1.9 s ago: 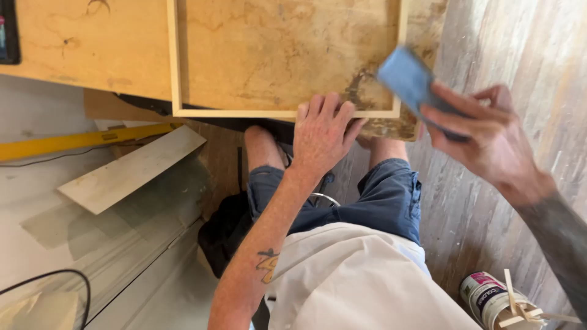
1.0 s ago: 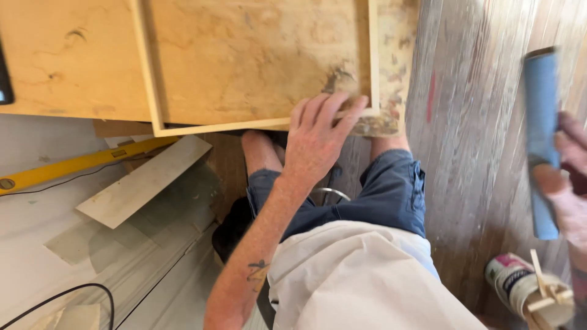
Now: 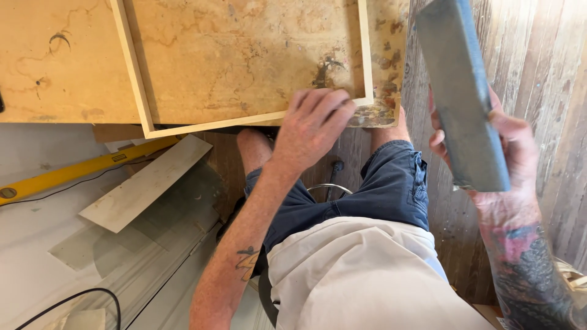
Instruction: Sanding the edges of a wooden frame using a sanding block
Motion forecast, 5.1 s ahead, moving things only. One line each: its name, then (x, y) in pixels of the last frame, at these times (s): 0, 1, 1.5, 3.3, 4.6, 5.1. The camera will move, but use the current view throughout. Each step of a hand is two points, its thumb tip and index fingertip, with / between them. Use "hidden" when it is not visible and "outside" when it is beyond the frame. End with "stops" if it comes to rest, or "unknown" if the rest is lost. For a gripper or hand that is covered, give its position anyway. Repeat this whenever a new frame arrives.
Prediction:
light wooden rectangular frame: (259, 118) (262, 117) (241, 121) (239, 122) stops
blue sandpaper-wrapped sanding block: (463, 94) (460, 91) (339, 72) (353, 66) (369, 64) (369, 84)
left hand: (347, 111)/(353, 102) (344, 106)/(372, 94) (332, 109)/(311, 107) (330, 108)/(311, 107) (326, 108)/(303, 108) (327, 111)/(304, 109)
right hand: (491, 120)/(465, 73) (475, 123)/(480, 88) (358, 124)/(343, 100) (381, 117)/(363, 97) (402, 113)/(379, 97) (402, 123)/(373, 107)

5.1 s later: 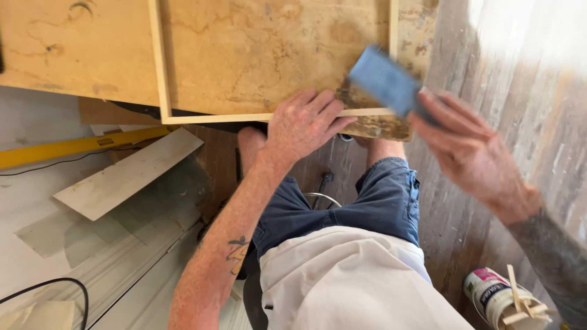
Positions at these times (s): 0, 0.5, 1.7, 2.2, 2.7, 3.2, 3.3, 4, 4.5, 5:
light wooden rectangular frame: (264, 117) (262, 113) (263, 117) (262, 111) (262, 118) (264, 112) (263, 109) (298, 104) (302, 105) (253, 122)
blue sandpaper-wrapped sanding block: (400, 93) (379, 96) (402, 68) (391, 89) (377, 96) (376, 74) (379, 104) (510, 170) (519, 170) (572, 189)
left hand: (354, 114)/(331, 110) (354, 112)/(331, 110) (354, 112)/(332, 110) (353, 111)/(333, 106) (353, 113)/(332, 108) (355, 113)/(334, 108) (357, 112)/(334, 107) (378, 117)/(391, 106) (390, 116)/(396, 104) (420, 12)/(419, 3)
right hand: (425, 134)/(403, 116) (400, 133)/(386, 115) (419, 115)/(398, 97) (414, 133)/(393, 112) (413, 130)/(383, 112) (410, 127)/(384, 103) (412, 156)/(401, 135) (522, 193)/(511, 156) (528, 202)/(509, 164) outside/(559, 164)

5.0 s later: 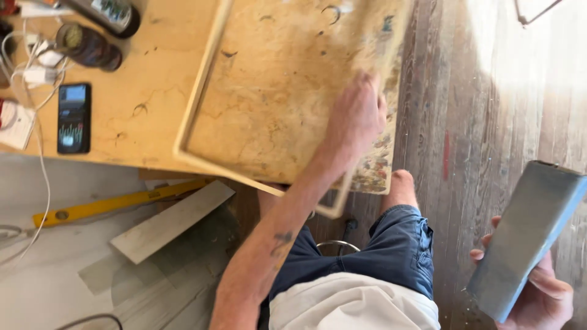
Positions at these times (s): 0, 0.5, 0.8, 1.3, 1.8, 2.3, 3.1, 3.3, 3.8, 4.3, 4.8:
light wooden rectangular frame: (252, 182) (257, 167) (251, 166) (255, 164) (244, 165) (243, 165) stops
blue sandpaper-wrapped sanding block: (526, 240) (505, 236) (461, 217) (400, 163) (360, 160) (361, 154) (361, 155) (371, 140) (384, 152) (372, 165) (368, 170)
left hand: (378, 93)/(377, 87) (246, 170)/(247, 156) (343, 186)/(367, 176) (355, 175)/(351, 163) (347, 173)/(334, 170) (346, 173)/(335, 168) (345, 173)/(332, 170) (346, 173)/(332, 169) (345, 172)/(333, 167) (342, 171)/(324, 173) (343, 173)/(322, 176)
right hand: (539, 276)/(519, 216) (520, 274)/(498, 219) (483, 248)/(465, 197) (402, 202)/(403, 175) (379, 188)/(368, 170) (381, 185)/(368, 168) (374, 183)/(367, 166) (378, 177)/(374, 162) (387, 184)/(380, 169) (379, 196)/(372, 179) (385, 198)/(373, 178)

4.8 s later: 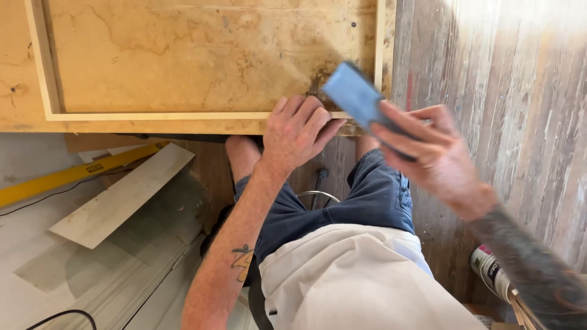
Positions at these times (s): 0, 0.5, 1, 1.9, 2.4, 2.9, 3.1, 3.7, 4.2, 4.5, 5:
light wooden rectangular frame: (211, 116) (212, 115) (215, 116) (214, 117) (216, 117) (208, 112) (212, 115) (214, 111) (238, 102) (243, 108) (251, 139)
blue sandpaper-wrapped sanding block: (369, 110) (362, 82) (394, 79) (366, 88) (389, 81) (375, 102) (376, 110) (369, 124) (482, 173) (481, 174) (535, 178)
left hand: (344, 116)/(319, 122) (345, 117)/(320, 122) (343, 116)/(319, 122) (342, 116)/(320, 122) (327, 117)/(324, 121) (329, 116)/(325, 119) (329, 116)/(327, 119) (331, 114)/(324, 117) (357, 129)/(366, 119) (376, 128)/(379, 116) (428, 76)/(423, 65)
right hand: (387, 141)/(377, 118) (380, 128)/(376, 107) (394, 124)/(393, 102) (386, 134)/(379, 112) (392, 131)/(390, 106) (387, 142)/(380, 118) (395, 161)/(387, 139) (391, 155)/(384, 137) (480, 193)/(492, 171) (479, 194)/(492, 170) (533, 201)/(543, 174)

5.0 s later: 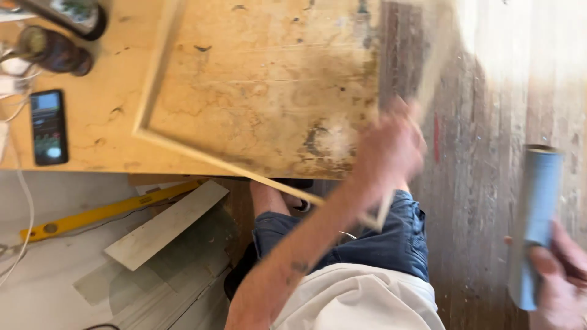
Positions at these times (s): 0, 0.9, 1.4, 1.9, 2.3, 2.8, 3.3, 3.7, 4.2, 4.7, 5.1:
light wooden rectangular frame: (257, 178) (263, 166) (262, 169) (261, 169) (261, 167) (261, 168) (259, 168) (259, 167) (259, 165) (264, 167) (264, 167)
blue sandpaper-wrapped sanding block: (536, 225) (434, 194) (344, 157) (346, 155) (356, 131) (364, 137) (359, 147) (337, 131) (348, 126) (413, 189) (411, 201)
left hand: (408, 127)/(403, 119) (335, 169)/(354, 156) (325, 165)/(321, 160) (322, 167)/(316, 163) (323, 166)/(313, 168) (322, 166)/(314, 168) (321, 166)/(312, 170) (322, 166)/(312, 170) (322, 168)/(311, 172) (383, 205)/(380, 176) (407, 219)/(410, 203)
right hand: (533, 250)/(546, 222) (438, 213)/(447, 185) (357, 180)/(347, 163) (357, 178)/(346, 164) (361, 172)/(354, 151) (368, 175)/(355, 157) (367, 182)/(354, 165) (352, 166)/(343, 152) (357, 167)/(351, 153) (412, 218)/(438, 172) (416, 241)/(451, 193)

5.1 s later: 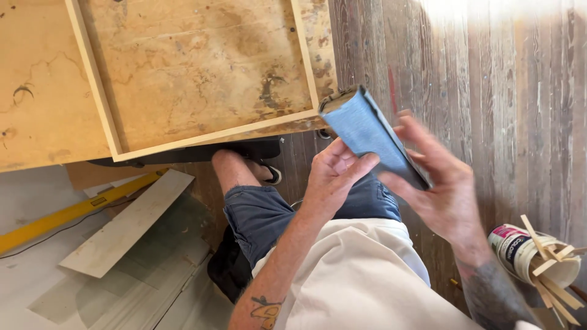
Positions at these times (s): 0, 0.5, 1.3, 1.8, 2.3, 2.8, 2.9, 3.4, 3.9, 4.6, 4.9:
blue sandpaper-wrapped sanding block: (374, 139) (365, 143) (423, 149) (410, 152) (357, 110) (376, 105) (387, 105) (323, 88) (298, 100) (299, 100) (302, 106)
left hand: (373, 159)/(374, 143) (364, 158)/(354, 138) (443, 152)/(414, 129) (445, 155)/(413, 138) (355, 141)/(333, 111) (297, 130)/(301, 132) (286, 127)/(292, 124) (289, 118)/(289, 114) (287, 120)/(285, 118) stops
right hand: (384, 179)/(411, 123) (378, 182)/(390, 128) (437, 157)/(442, 147) (433, 166)/(431, 150) (376, 142)/(385, 113) (389, 131)/(404, 102) (400, 129)/(412, 98) (338, 125)/(336, 95) (318, 121)/(303, 104) (322, 124)/(312, 105) (318, 126)/(305, 111)

